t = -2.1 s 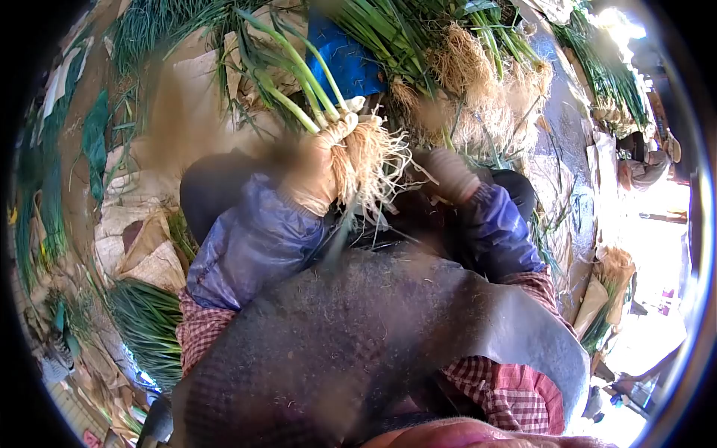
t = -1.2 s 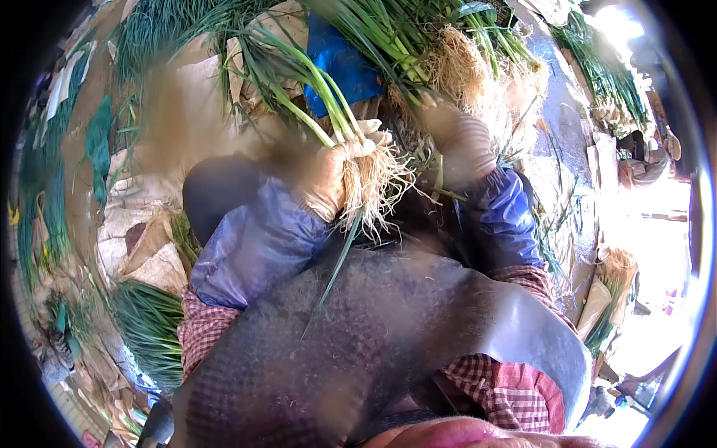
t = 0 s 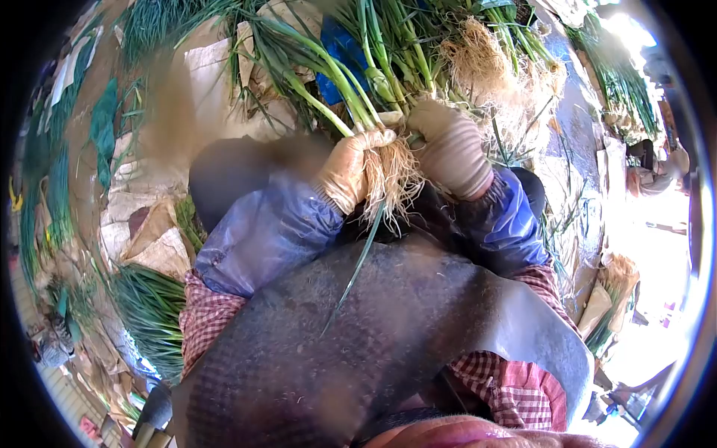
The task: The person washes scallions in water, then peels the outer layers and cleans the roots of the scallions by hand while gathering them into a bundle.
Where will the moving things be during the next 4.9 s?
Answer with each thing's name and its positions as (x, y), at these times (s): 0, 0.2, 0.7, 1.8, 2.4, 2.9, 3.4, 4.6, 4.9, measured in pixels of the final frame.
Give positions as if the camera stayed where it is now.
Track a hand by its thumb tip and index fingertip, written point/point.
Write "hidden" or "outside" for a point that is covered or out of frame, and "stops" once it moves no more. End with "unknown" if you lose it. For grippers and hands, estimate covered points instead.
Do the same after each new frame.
bunch of scallions: (365, 123) (356, 118) (362, 114) (357, 124) (368, 131) (369, 132) (366, 131) (362, 134) (343, 124)
small clump of scallions: (410, 73) (402, 77) (383, 62) hidden hidden hidden hidden hidden hidden
left hand: (389, 135)/(399, 120) (377, 125)/(386, 113) (385, 122)/(391, 113) (379, 148)/(377, 130) (391, 160)/(392, 146) (393, 157)/(394, 144) (391, 157)/(390, 148) (390, 159)/(390, 151) (364, 136)/(371, 129)
right hand: (419, 132)/(414, 123) (399, 141)/(391, 128) (396, 92)/(386, 74) (427, 83)/(417, 85) (419, 74)/(422, 80) (397, 70)/(407, 73) (412, 71)/(404, 69) (408, 84)/(404, 83) (479, 99)/(464, 94)

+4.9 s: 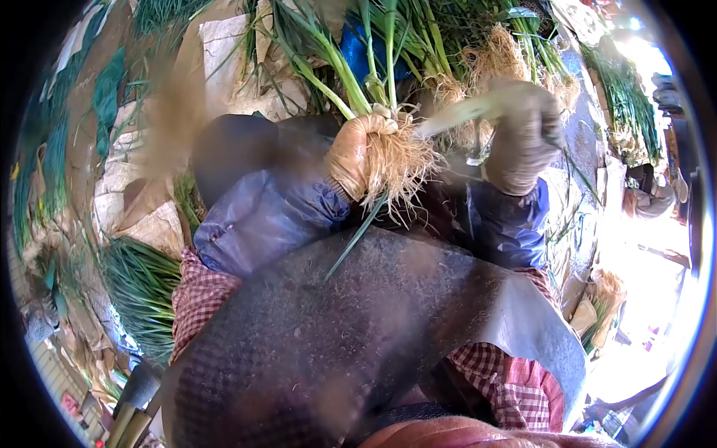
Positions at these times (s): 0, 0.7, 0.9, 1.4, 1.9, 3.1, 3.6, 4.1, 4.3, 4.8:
bunch of scallions: (367, 108) (383, 118) (378, 112) (389, 116) (383, 112) (387, 122) (389, 126) (377, 104) stops
left hand: (388, 122)/(395, 116) (403, 138)/(414, 126) (395, 129)/(405, 120) (394, 136)/(416, 141) (388, 123)/(407, 130) (415, 141)/(420, 135) (411, 149)/(412, 141) (403, 124)/(402, 106) (400, 126)/(403, 106) (401, 119)/(412, 104)
right hand: (513, 101)/(498, 94) (428, 77)/(413, 80) (416, 118)/(415, 108) (452, 126)/(457, 84) (427, 154)/(416, 146) (432, 117)/(428, 123) (410, 135)/(412, 138) (474, 88)/(469, 77) (453, 91)/(450, 86) (439, 109)/(440, 111)

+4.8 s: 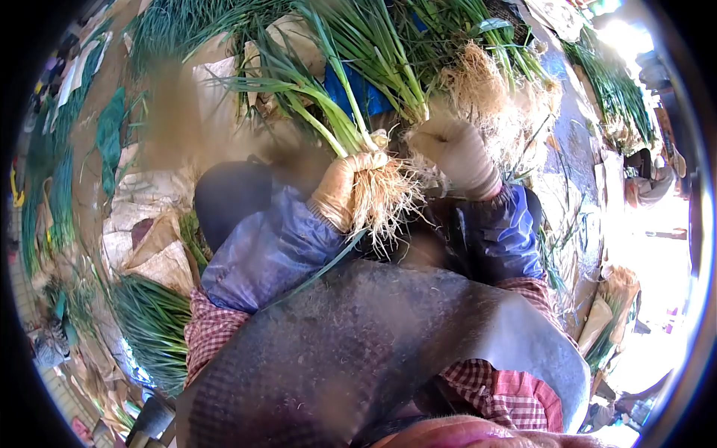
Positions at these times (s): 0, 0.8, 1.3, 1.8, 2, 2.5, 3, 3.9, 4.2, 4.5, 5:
bunch of scallions: (355, 143) (359, 143) (358, 146) (372, 149) (361, 142) (382, 156) (379, 164) (360, 148) (348, 141) (364, 155) (354, 156)
small clump of scallions: (408, 90) (409, 104) (392, 105) hidden hidden hidden hidden hidden hidden hidden hidden
left hand: (379, 155)/(390, 138) (380, 154)/(392, 140) (383, 158)/(392, 147) (387, 170)/(401, 160) (375, 159)/(391, 150) (400, 179)/(410, 161) (399, 187)/(406, 173) (386, 161)/(392, 151) (368, 155)/(375, 143) (395, 172)/(404, 166) (369, 174)/(389, 170)
right hand: (416, 140)/(418, 141) (390, 165)/(392, 163) (407, 162)/(394, 150) (395, 89)/(385, 94) (445, 96)/(436, 89) (406, 109)/(392, 119) (414, 111)/(411, 110) (501, 160)/(467, 157) (470, 152)/(441, 141) (396, 137)/(383, 132) (385, 166)/(385, 161)

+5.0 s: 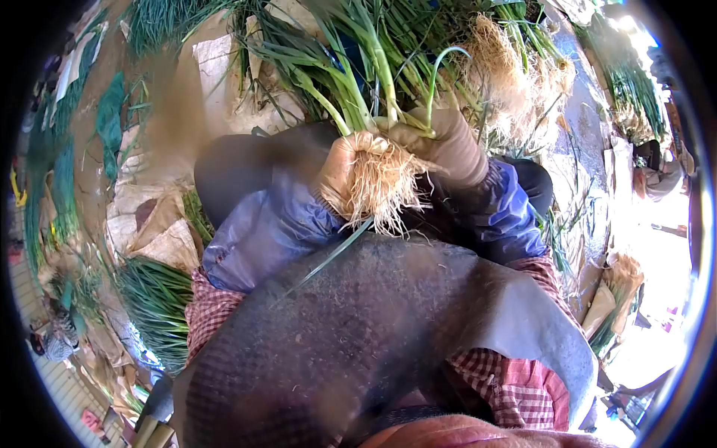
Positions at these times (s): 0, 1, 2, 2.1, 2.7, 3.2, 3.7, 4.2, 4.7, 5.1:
bunch of scallions: (363, 123) (372, 120) (361, 113) (366, 122) (375, 122) (373, 120) (379, 118) (355, 105) (379, 127) (372, 120)
thick scallion: hidden hidden hidden hidden hidden hidden hidden (532, 32) (418, 59) hidden
left hand: (379, 142)/(400, 138) (386, 140)/(411, 124) (381, 126)/(402, 123) (380, 131)/(403, 126) (398, 139)/(406, 127) (392, 139)/(409, 136) (393, 144)/(412, 127) (364, 135)/(389, 103) (404, 148)/(416, 135) (390, 138)/(406, 128)
right hand: (396, 134)/(395, 130) (455, 54)/(447, 52) (430, 156)/(416, 148) (439, 173)/(422, 167) (463, 137)/(456, 102) (421, 178)/(413, 175) (416, 124)/(428, 114) (531, 69)/(521, 63) (411, 107)/(398, 98) (440, 86)/(433, 81)

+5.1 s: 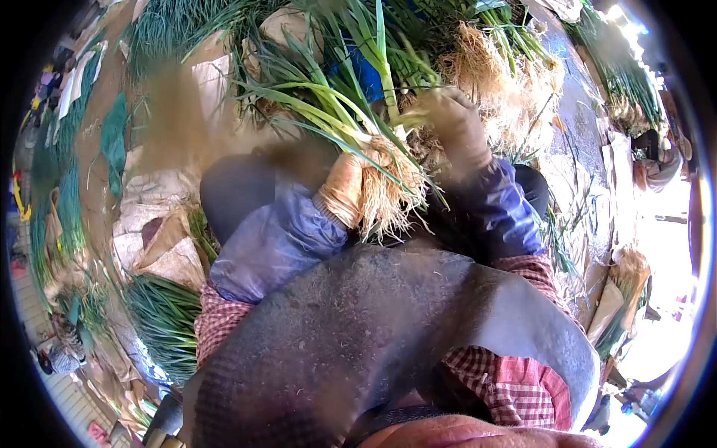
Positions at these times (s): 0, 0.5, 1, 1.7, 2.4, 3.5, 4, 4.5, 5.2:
bunch of scallions: (363, 137) (340, 131) (371, 136) (362, 136) (375, 137) (316, 118) (351, 125) (356, 124) (370, 138)
long scallion: hidden hidden hidden hidden hidden hidden (420, 86) (559, 59) (440, 89)
left hand: (381, 153)/(397, 142) (365, 142)/(383, 133) (386, 151)/(409, 144) (375, 148)/(394, 146) (384, 150)/(405, 150) (315, 136)/(349, 116) (361, 144)/(381, 124) (362, 148)/(387, 126) (382, 161)/(404, 145)
right hand: (428, 99)/(421, 94) (533, 137)/(526, 119) (393, 124)/(375, 123) (433, 83)/(418, 82) (396, 132)/(385, 117) (354, 139)/(365, 140) (435, 120)/(438, 113) (517, 73)/(508, 75) (444, 85)/(429, 81)

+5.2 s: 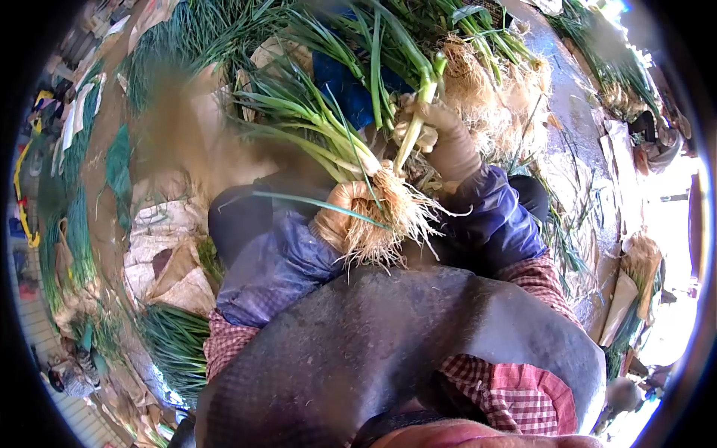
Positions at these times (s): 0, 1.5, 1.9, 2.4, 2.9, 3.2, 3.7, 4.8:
bunch of scallions: (358, 166) (341, 161) (339, 161) (340, 161) (344, 161) (344, 160) (358, 165) (346, 158)
left hand: (372, 187)/(393, 169) (347, 178)/(376, 162) (344, 175)/(374, 159) (353, 174)/(382, 168) (349, 176)/(372, 170) (347, 172)/(372, 169) (378, 189)/(393, 179) (358, 178)/(372, 156)
right hand: (424, 106)/(410, 103) (410, 111)/(387, 124) (405, 118)/(393, 99) (386, 78)/(363, 69) (391, 128)/(387, 127) (386, 185)/(388, 182) (387, 150)/(384, 154) (378, 102)/(387, 83)

